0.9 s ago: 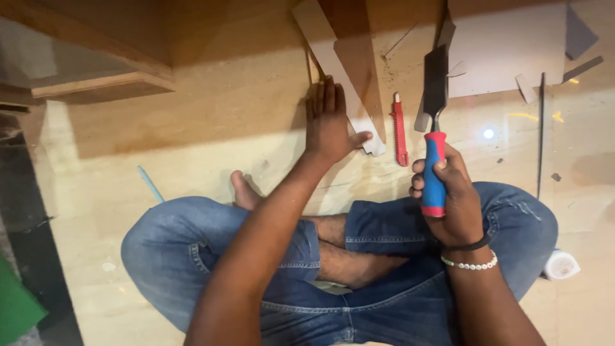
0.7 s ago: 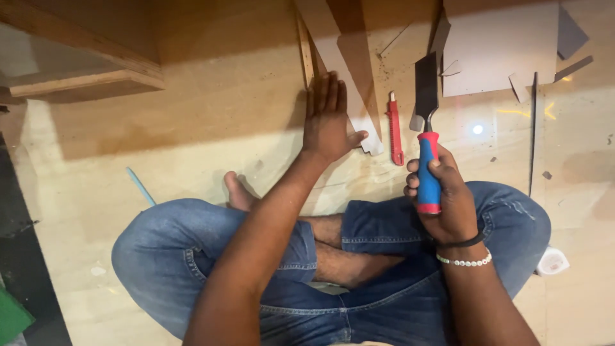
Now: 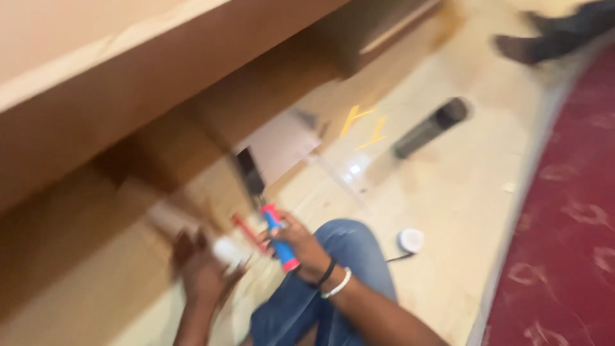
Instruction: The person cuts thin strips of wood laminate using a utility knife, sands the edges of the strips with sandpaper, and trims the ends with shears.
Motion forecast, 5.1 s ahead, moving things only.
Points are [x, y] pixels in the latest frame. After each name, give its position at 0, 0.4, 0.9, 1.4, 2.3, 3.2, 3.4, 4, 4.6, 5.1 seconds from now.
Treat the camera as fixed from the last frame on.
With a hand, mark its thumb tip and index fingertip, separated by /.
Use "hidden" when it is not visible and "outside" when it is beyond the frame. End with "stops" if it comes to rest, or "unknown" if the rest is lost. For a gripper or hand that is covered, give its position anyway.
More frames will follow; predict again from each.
chisel with blue and red handle: [268, 208] [322, 178] [301, 198] [318, 195] [290, 310] [291, 265] [284, 260] [257, 238] [253, 262] [291, 275]
notched white laminate strip: [183, 224] [183, 223] [188, 222] [205, 234] [162, 274] [195, 250] [202, 253] [185, 232] [189, 224] [210, 237]
brown plywood board: [168, 231] [168, 231] [168, 231] [168, 231] [168, 231] [168, 231] [168, 231] [186, 248] [191, 246] [208, 262]
left hand: [245, 267]/[202, 234] [239, 263]/[194, 230] [228, 251]/[187, 220] [241, 260]/[208, 240] [203, 284]/[174, 281] [258, 294]/[205, 267] [258, 293]/[204, 265] [239, 274]/[193, 248] [242, 285]/[207, 255] [248, 280]/[205, 243]
right hand: [276, 232]/[270, 211] [323, 207]/[322, 182] [302, 223]/[304, 201] [321, 223]/[320, 204] outside/[293, 334] [296, 303]/[286, 270] [286, 293]/[276, 260] [254, 266]/[252, 237] [252, 289]/[251, 259] [293, 305]/[284, 274]

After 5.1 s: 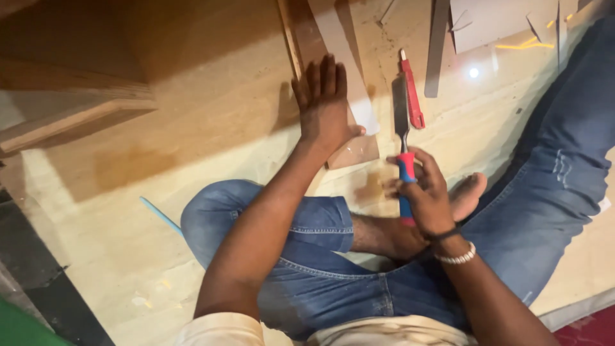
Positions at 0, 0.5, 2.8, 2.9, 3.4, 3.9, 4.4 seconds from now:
chisel with blue and red handle: [406, 154] [409, 177] [486, 112] stops
notched white laminate strip: [346, 60] [358, 69] [347, 53] [342, 64] [336, 69] [347, 51] [334, 59]
left hand: [362, 133]/[339, 63] [366, 116]/[343, 54] [383, 143]/[354, 93] [377, 144]/[346, 89] [359, 139]/[338, 84] [381, 132]/[356, 80] [365, 135]/[336, 80]
right hand: [402, 185]/[407, 149] [404, 210]/[411, 172] unknown

